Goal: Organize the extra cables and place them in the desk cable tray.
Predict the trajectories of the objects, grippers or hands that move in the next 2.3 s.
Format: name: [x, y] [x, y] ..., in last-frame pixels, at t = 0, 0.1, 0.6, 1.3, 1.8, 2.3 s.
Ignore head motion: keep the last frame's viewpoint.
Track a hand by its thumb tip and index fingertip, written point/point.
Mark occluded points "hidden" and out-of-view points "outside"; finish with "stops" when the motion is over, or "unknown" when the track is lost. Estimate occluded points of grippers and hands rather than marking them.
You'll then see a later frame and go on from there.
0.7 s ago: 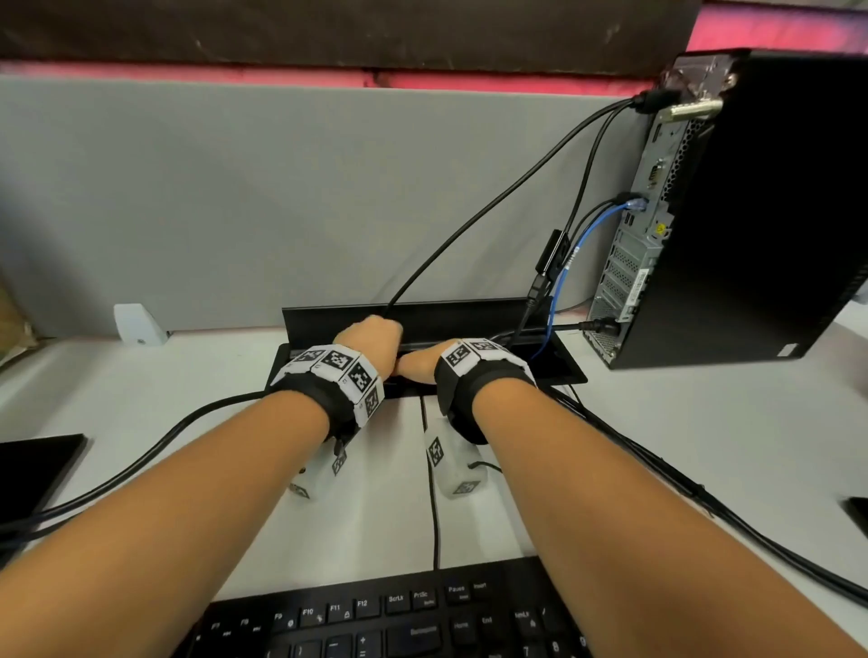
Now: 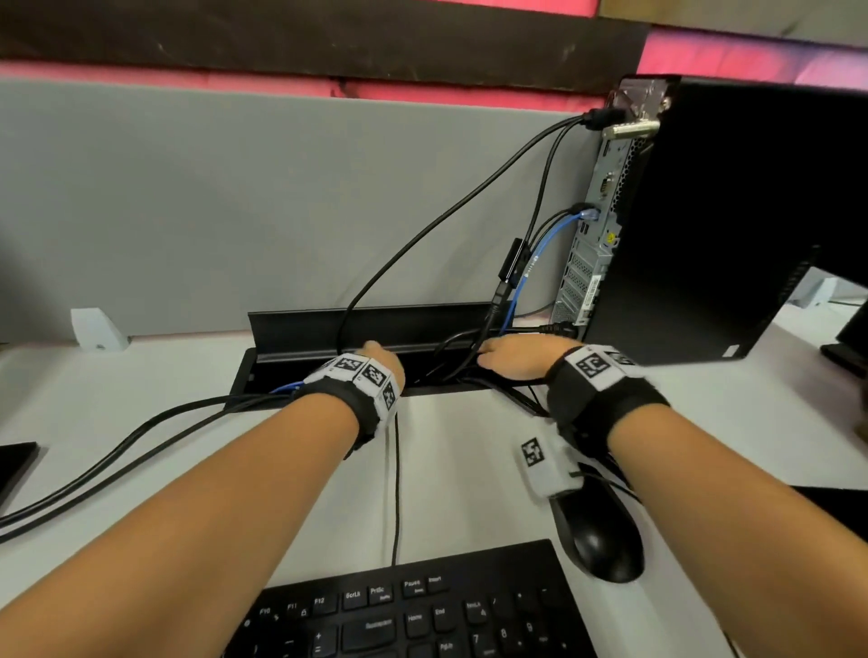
left hand: [387, 390]/[384, 391] [416, 380]/[409, 384] [421, 375]/[407, 377] [329, 384]/[322, 378] [352, 382]/[337, 388] [350, 384]/[325, 384]
right hand: [486, 360]/[479, 357] [456, 372]/[459, 384] [441, 367]/[454, 362] [369, 380]/[388, 378] [357, 380]/[380, 387] [369, 380]/[387, 380]

